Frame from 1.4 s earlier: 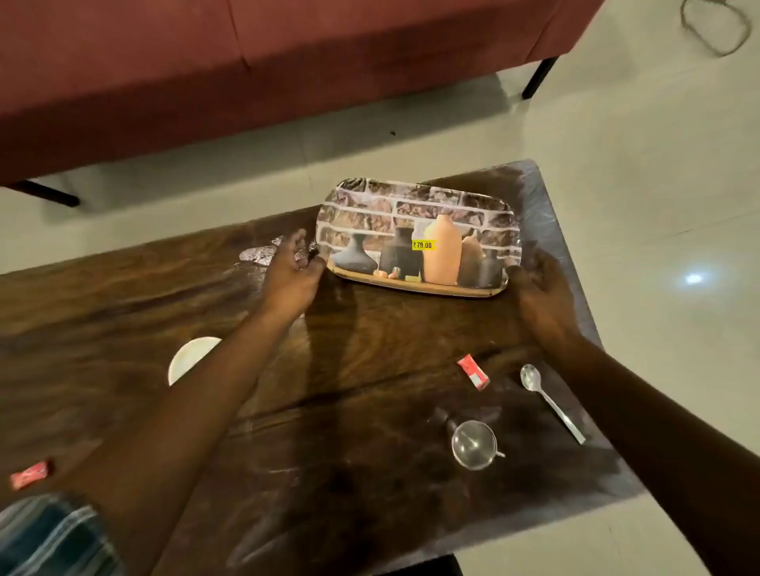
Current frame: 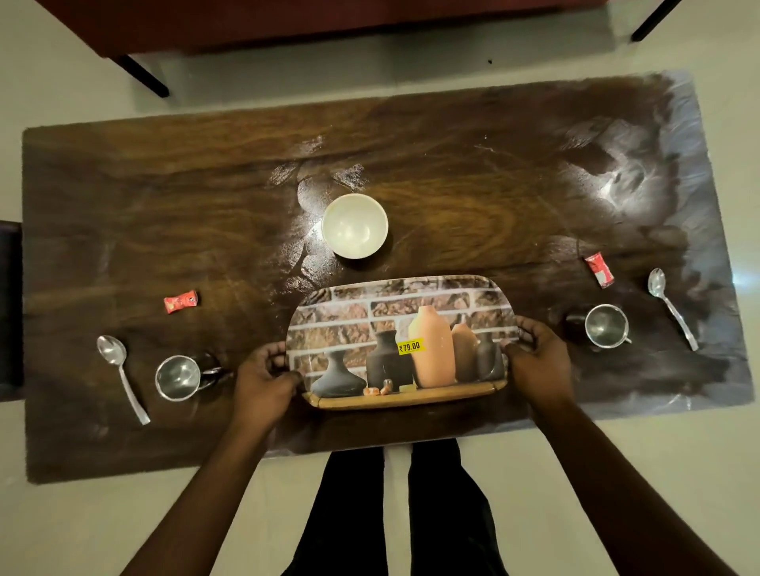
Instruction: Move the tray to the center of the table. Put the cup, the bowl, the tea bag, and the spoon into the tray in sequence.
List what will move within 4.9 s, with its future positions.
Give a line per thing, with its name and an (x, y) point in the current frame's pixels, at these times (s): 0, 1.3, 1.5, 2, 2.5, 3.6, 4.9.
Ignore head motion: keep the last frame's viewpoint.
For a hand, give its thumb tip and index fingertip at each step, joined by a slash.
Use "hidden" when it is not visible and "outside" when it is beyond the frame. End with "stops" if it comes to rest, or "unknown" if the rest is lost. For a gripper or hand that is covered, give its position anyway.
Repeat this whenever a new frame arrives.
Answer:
small steel cup: (606, 325) (602, 324) (592, 327) (358, 340) (332, 324) stops
small steel cup: (178, 378) (178, 378) (178, 378) (178, 378) (178, 378) (187, 370) (387, 312)
left hand: (299, 377)/(294, 349) (594, 342)/(594, 336) (573, 331)/(562, 314) (335, 337)/(337, 331) (312, 319)/(322, 319) (175, 379)/(177, 367) (372, 325)/(388, 330)
right hand: (509, 346)/(510, 322) (613, 318)/(601, 299) (605, 320)/(595, 305) (370, 335)/(370, 320) (349, 316)/(345, 309) (189, 359)/(189, 340) (406, 312)/(399, 330)

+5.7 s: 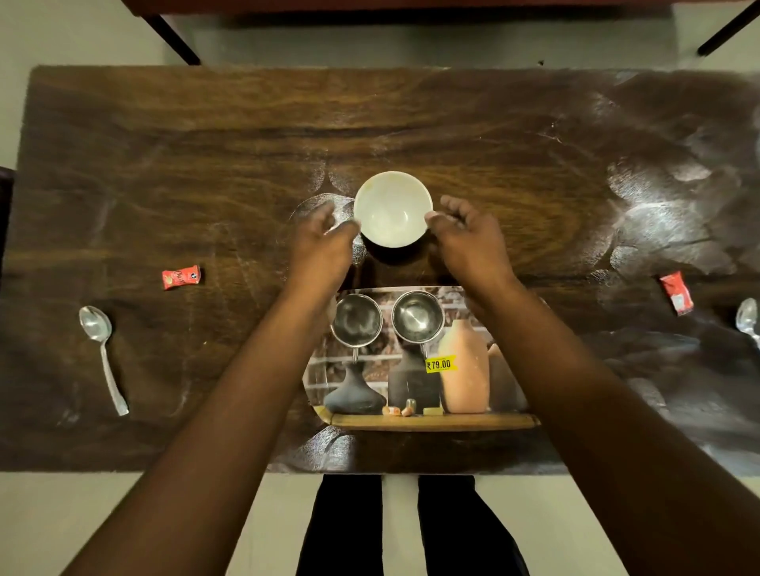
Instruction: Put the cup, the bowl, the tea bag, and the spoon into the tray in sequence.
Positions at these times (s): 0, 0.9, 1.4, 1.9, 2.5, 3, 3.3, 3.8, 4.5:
white bowl: (393, 209) (394, 402) (393, 396) stops
red tea bag packet: (182, 277) (182, 277) (182, 277) (182, 277) (182, 277) (190, 288) (267, 305) (488, 337) (475, 323)
left hand: (356, 227)/(345, 208) (348, 405)/(353, 388) (354, 398)/(359, 383) (338, 390)/(336, 374) (162, 283)/(158, 258) (191, 300)/(187, 292) (268, 332)/(266, 309) (495, 357)/(500, 356) (475, 340)/(478, 347)
right hand: (428, 216)/(439, 201) (437, 393)/(434, 385) (430, 387)/(425, 379) (429, 386)/(436, 372) (208, 292)/(217, 274) (204, 290)/(195, 288) (286, 299)/(285, 305) (496, 320)/(495, 325) (490, 307)/(491, 312)

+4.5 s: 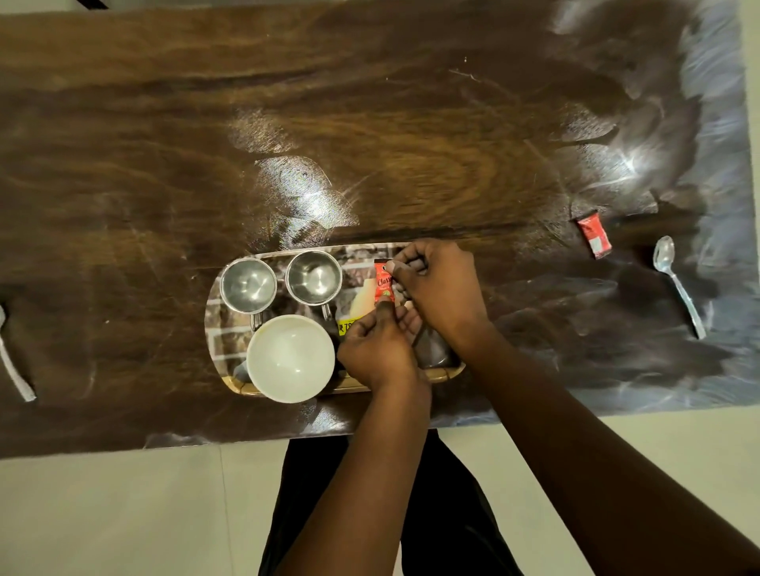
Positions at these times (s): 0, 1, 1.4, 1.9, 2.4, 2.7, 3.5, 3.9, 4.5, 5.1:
red tea bag packet: (595, 234) (592, 237) (476, 280) (427, 290) (424, 281) stops
steel spoon: (678, 285) (678, 285) (678, 285) (678, 285) (678, 285) (678, 285) (668, 290) (494, 291) (411, 324) (408, 326)
left hand: (387, 299)/(392, 306) (582, 241)/(578, 243) (478, 291)/(498, 289) (429, 306)/(439, 315) (425, 299)/(438, 316) (439, 308)/(445, 325) (623, 302)/(622, 297) (470, 311)/(472, 294) (399, 324)/(407, 312) (390, 326)/(392, 320)
right hand: (397, 264)/(398, 269) (589, 242)/(598, 236) (512, 311)/(501, 253) (434, 272)/(431, 275) (431, 259)/(433, 257) (516, 237)/(517, 237) (674, 241)/(671, 241) (538, 278)/(542, 273) (463, 314)/(464, 322) (459, 313)/(469, 318)

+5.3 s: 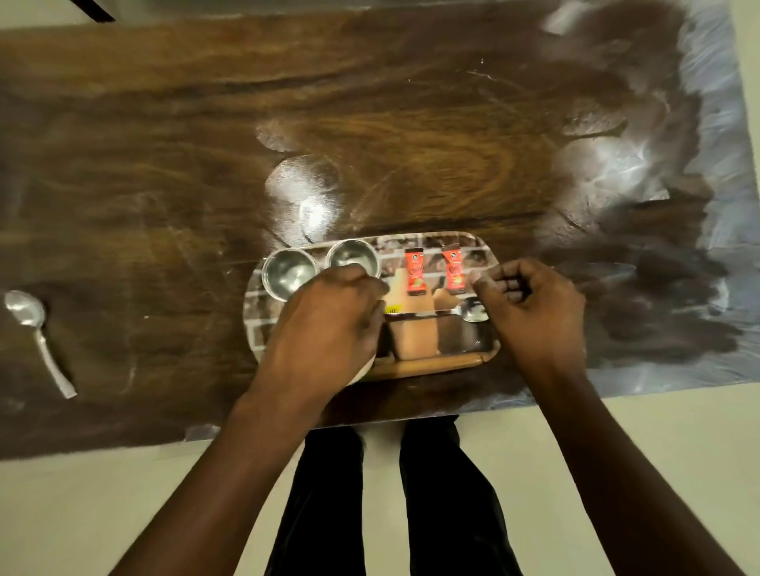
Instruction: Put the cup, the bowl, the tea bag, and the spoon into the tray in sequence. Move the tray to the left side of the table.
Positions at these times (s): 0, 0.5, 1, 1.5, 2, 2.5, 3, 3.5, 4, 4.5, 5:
printed serving tray: (375, 308) (375, 308) (375, 308) (375, 308) (375, 308) (375, 308) (375, 308) (375, 308) (379, 308) (284, 299) outside
small steel cup: (290, 273) (290, 273) (290, 273) (290, 273) (290, 273) (290, 273) (290, 273) (290, 273) (290, 273) (169, 270) outside
small steel cup: (353, 260) (353, 260) (353, 260) (353, 260) (353, 260) (353, 260) (353, 260) (353, 260) (353, 260) (243, 242) outside
white bowl: (356, 362) (356, 362) (356, 362) (356, 362) (356, 362) (356, 362) (356, 362) (356, 362) (356, 362) (236, 352) outside
red tea bag packet: (414, 271) (414, 271) (414, 271) (414, 271) (414, 271) (414, 271) (414, 271) (414, 271) (414, 271) (325, 241) outside
red tea bag packet: (455, 270) (455, 270) (455, 270) (455, 270) (455, 270) (455, 270) (455, 270) (455, 270) (455, 270) (375, 228) outside
steel spoon: (439, 312) (439, 312) (439, 312) (439, 312) (439, 312) (439, 312) (439, 312) (439, 312) (439, 312) (368, 287) outside
steel spoon: (42, 342) (42, 342) (47, 340) (91, 283) (455, 320) (450, 341) (447, 341) (440, 343) (440, 343) (375, 327) outside
left hand: (366, 302)/(369, 297) (46, 344)/(33, 341) (46, 349)/(45, 352) (75, 300)/(84, 294) (431, 319)/(436, 318) (428, 341)/(447, 336) (425, 340)/(451, 330) (304, 302)/(305, 291) (253, 322)/(251, 305) (138, 350)/(133, 330) outside
right hand: (473, 272)/(480, 278) (119, 259)/(125, 256) (24, 306)/(13, 295) (114, 230)/(99, 232) (525, 307)/(529, 299) (500, 335)/(501, 331) (492, 335)/(499, 332) (516, 293)/(524, 279) (504, 289)/(500, 277) (443, 244)/(432, 233) (21, 10)/outside

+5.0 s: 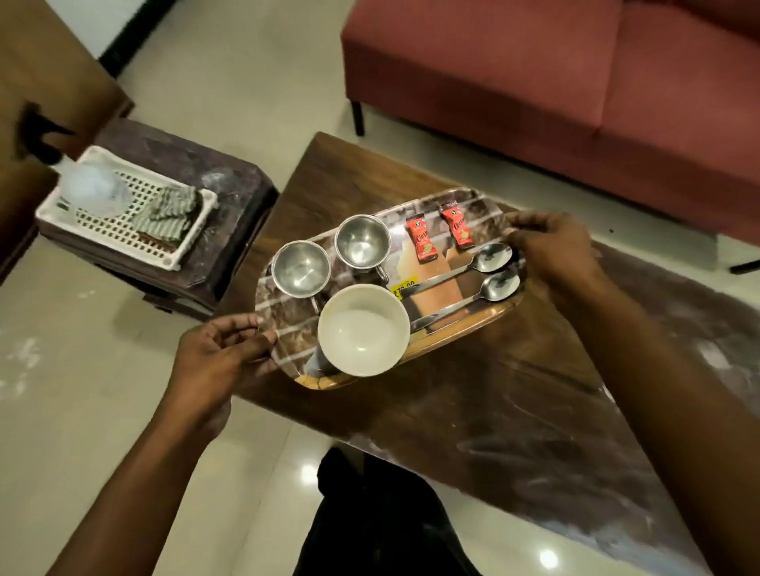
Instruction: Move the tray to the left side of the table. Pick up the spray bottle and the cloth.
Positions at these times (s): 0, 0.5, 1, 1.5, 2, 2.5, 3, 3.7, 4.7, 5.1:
printed serving tray: (389, 286) (311, 261) stops
small steel cup: (300, 270) (253, 299) (255, 298) (256, 287) stops
small steel cup: (362, 241) (274, 251) (271, 256) stops
white bowl: (363, 330) (319, 300) (312, 295) stops
red tea bag packet: (422, 239) (305, 222) (296, 231) stops
red tea bag packet: (457, 226) (318, 197) (306, 209) (312, 213) stops
steel spoon: (460, 271) (340, 223) (326, 230) stops
steel spoon: (467, 302) (360, 235) (344, 239) stops
spray bottle with black nozzle: (81, 178) (81, 178) (81, 178) (81, 178) (81, 178) (81, 178) (81, 178) (89, 175) outside (115, 335)
striped cloth: (167, 215) (167, 215) (167, 215) (167, 215) (167, 215) (167, 215) (167, 215) (169, 214) (121, 235) outside
left hand: (269, 340)/(265, 325) (264, 359)/(254, 352) (265, 353)/(261, 345) (265, 354)/(260, 343) (176, 363)/(173, 357) outside outside (71, 174)/(67, 109) outside (184, 301)/(187, 325)
right hand: (502, 231)/(495, 224) (357, 187)/(343, 181) (336, 194)/(326, 190) (338, 197)/(327, 192) (305, 249)/(303, 236) (176, 281)/(182, 266) (106, 200)/(133, 188) (171, 207)/(189, 196) (87, 223)/(138, 215) outside/(319, 550)

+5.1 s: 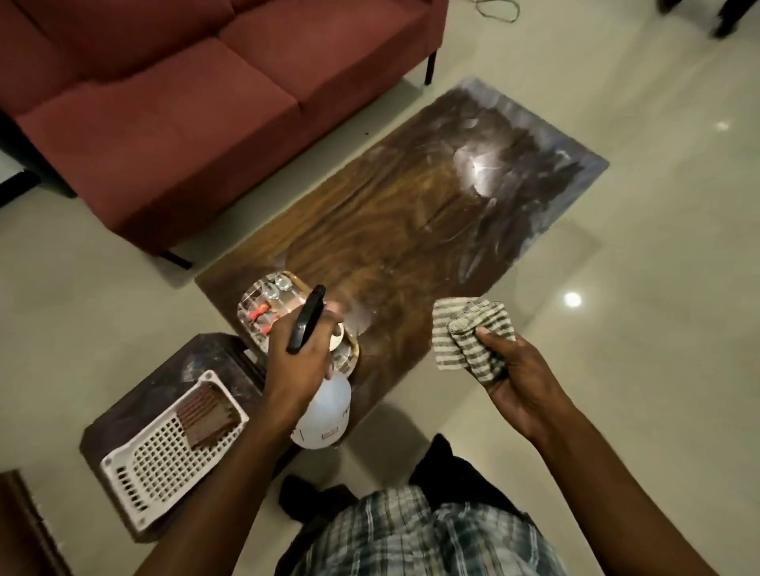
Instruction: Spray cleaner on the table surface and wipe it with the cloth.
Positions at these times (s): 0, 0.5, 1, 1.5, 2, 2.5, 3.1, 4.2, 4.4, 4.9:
spray bottle with black nozzle: (317, 390) (460, 297) (524, 173) (519, 128) (504, 132) (507, 133) (522, 143) (564, 155) (570, 160) (581, 176)
striped cloth: (473, 337) (609, 258) (637, 138) (580, 90) (535, 71) (464, 91) (478, 97) (513, 101) (516, 131) (531, 140)
left hand: (332, 308)/(339, 322) (491, 214)/(495, 235) (545, 92)/(540, 118) (522, 62)/(519, 87) (502, 79)/(503, 97) (504, 83)/(503, 104) (516, 97)/(516, 114) (562, 111)/(564, 121) (566, 117)/(568, 124) (585, 133)/(590, 133)
right hand: (476, 334)/(464, 319) (621, 248)/(605, 238) (647, 126)/(628, 128) (584, 77)/(571, 83) (535, 70)/(531, 65) (477, 106)/(460, 100) (490, 97)/(471, 93) (525, 110)/(507, 102) (532, 139)/(510, 133) (553, 151)/(531, 145)

